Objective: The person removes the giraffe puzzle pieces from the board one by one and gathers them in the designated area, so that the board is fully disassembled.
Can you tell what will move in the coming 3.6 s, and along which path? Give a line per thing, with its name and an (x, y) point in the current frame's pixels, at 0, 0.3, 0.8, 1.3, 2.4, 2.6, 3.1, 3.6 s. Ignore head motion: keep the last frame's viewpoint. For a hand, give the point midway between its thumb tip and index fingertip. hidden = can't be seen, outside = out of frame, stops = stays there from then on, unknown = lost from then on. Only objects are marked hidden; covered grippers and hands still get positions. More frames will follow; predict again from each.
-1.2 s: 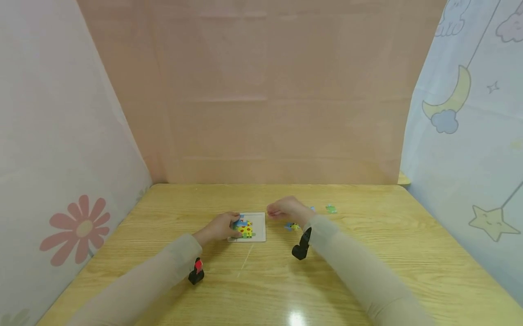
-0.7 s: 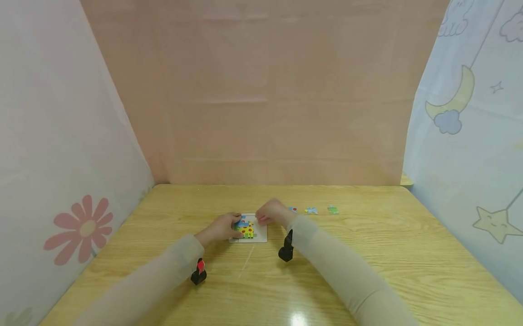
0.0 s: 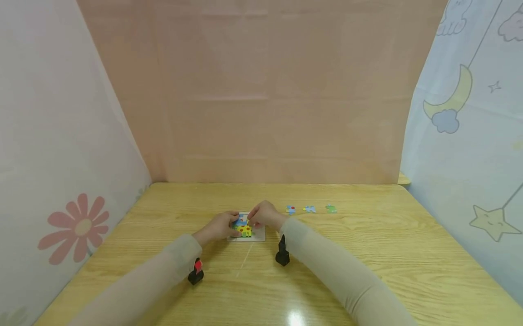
yellow and blue puzzle piece: (247, 225) (247, 224) (245, 224) (252, 220) (280, 213) (288, 214) (309, 221) (314, 225)
right hand: (251, 224) (251, 222) (250, 220) (256, 216) (287, 211) (295, 212) (316, 221) (322, 226)

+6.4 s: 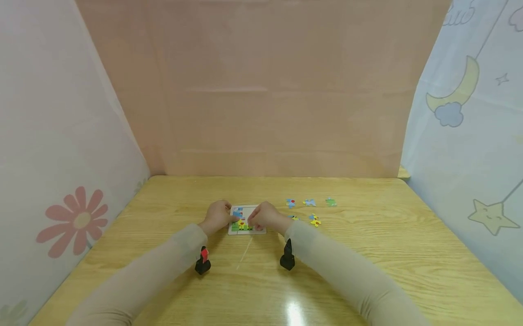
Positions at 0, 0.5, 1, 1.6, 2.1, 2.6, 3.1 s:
yellow spotted and green puzzle piece: (248, 226) (248, 226) (247, 224) (260, 216) (282, 209) (307, 206) (325, 215)
right hand: (252, 227) (253, 227) (254, 225) (267, 216) (290, 207) (316, 205) (335, 214)

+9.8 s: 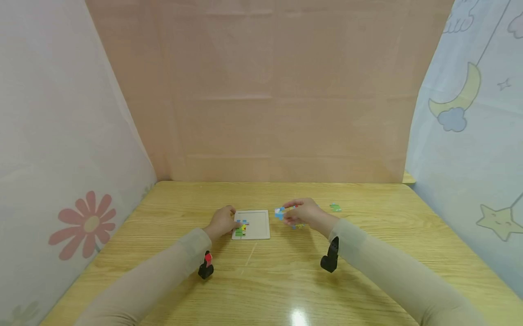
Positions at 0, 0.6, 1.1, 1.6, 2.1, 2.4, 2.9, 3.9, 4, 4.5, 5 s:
blue and white corner puzzle piece: (280, 214) (296, 237) (298, 245) (298, 246) (298, 246) (298, 246) (298, 246) hidden hidden hidden hidden
right hand: (288, 213) (305, 238) (307, 244) (307, 244) (304, 235) (297, 230) (287, 218) (251, 217) (249, 219) (246, 225) (246, 225)

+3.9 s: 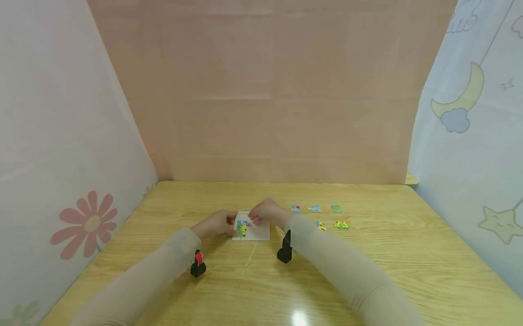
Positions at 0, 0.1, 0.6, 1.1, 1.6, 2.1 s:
blue puzzle piece with yellow tab: (243, 223) (243, 223) (242, 224) (242, 222) (245, 219) (254, 219)

